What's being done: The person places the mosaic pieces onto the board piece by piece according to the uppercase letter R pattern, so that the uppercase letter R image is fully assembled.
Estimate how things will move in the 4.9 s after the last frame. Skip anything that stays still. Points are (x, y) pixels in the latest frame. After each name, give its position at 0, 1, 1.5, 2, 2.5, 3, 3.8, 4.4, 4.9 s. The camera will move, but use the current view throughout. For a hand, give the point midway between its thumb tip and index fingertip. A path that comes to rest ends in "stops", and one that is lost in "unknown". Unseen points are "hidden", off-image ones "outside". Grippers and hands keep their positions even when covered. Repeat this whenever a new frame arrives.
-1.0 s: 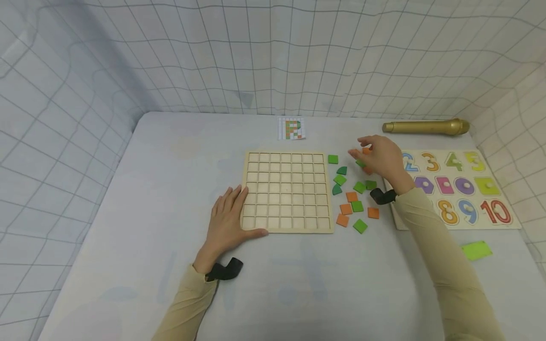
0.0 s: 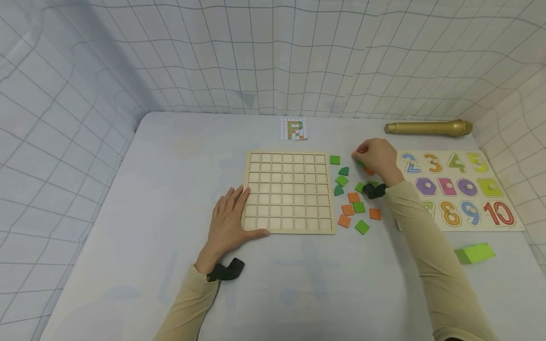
orange square mosaic tile: (357, 154) (327, 152) (288, 160) (277, 166) stops
right hand: (347, 154) (317, 151) (276, 159) (266, 164) (266, 166) (267, 166) (284, 149) (316, 141) (324, 152)

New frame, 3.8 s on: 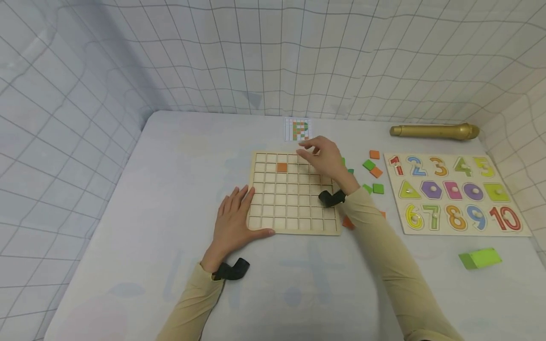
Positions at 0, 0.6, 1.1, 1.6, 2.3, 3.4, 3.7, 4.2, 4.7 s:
green square mosaic tile: (343, 162) (343, 162) (343, 162) (340, 161) (329, 159) (281, 176) stops
right hand: (290, 149) (322, 142) (330, 154) (331, 161) (322, 161) (273, 176) stops

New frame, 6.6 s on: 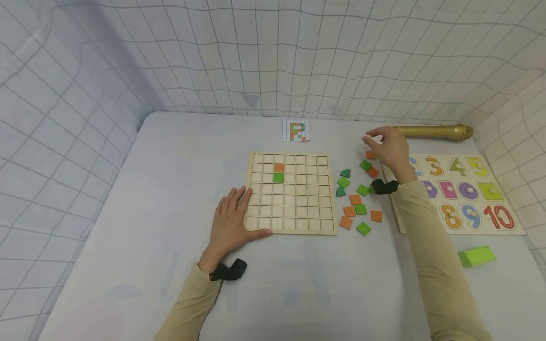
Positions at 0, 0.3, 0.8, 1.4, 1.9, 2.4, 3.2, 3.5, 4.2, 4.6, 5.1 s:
orange square mosaic tile: (371, 155) (371, 155) (371, 154) (370, 153) (360, 150) (320, 156) (281, 182) (278, 188) stops
right hand: (356, 138) (360, 146) (359, 153) (360, 155) (349, 150) (310, 158) (271, 182) (269, 185) (270, 186) (270, 187) (274, 179)

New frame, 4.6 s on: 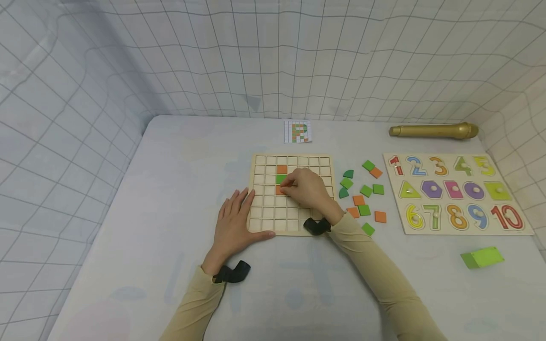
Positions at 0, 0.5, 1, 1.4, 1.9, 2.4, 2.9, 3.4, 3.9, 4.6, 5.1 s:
green square mosaic tile: (369, 166) (369, 166) (369, 166) (369, 166) (369, 166) (368, 166) (367, 163) (360, 161) (317, 171) (282, 196) (281, 200)
right hand: (272, 189) (277, 181) (306, 153) (337, 140) (359, 148) (359, 162) (360, 165) (350, 163) (309, 174) (275, 195) (273, 198)

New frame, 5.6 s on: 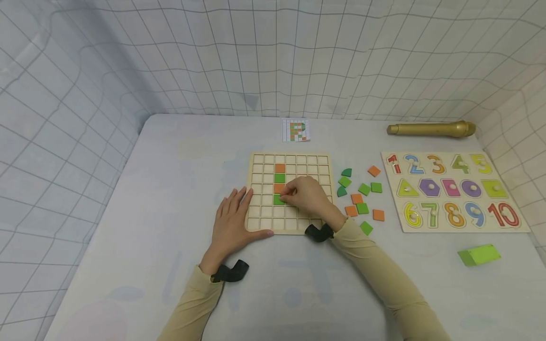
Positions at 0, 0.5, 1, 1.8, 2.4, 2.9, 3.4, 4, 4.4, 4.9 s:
orange square mosaic tile: (374, 170) (374, 170) (374, 170) (374, 170) (373, 171) (371, 171) (364, 169) (317, 179) (289, 198) (279, 209)
right hand: (272, 199) (272, 198) (306, 166) (364, 153) (365, 170) (363, 172) (355, 171) (309, 182) (279, 200) (270, 210)

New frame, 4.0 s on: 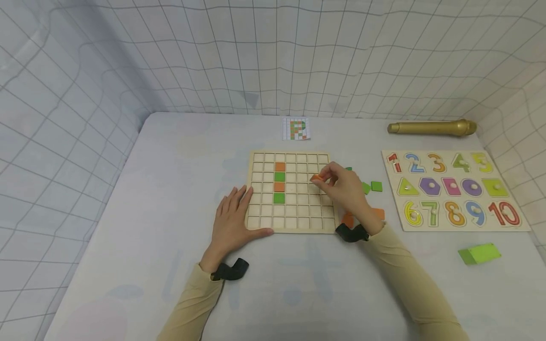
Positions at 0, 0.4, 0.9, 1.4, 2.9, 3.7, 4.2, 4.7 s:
orange square mosaic tile: (317, 178) (289, 197) (279, 207) stops
right hand: (309, 181) (279, 199) (270, 209) (271, 209) (297, 186) (358, 163) (366, 173) (366, 184)

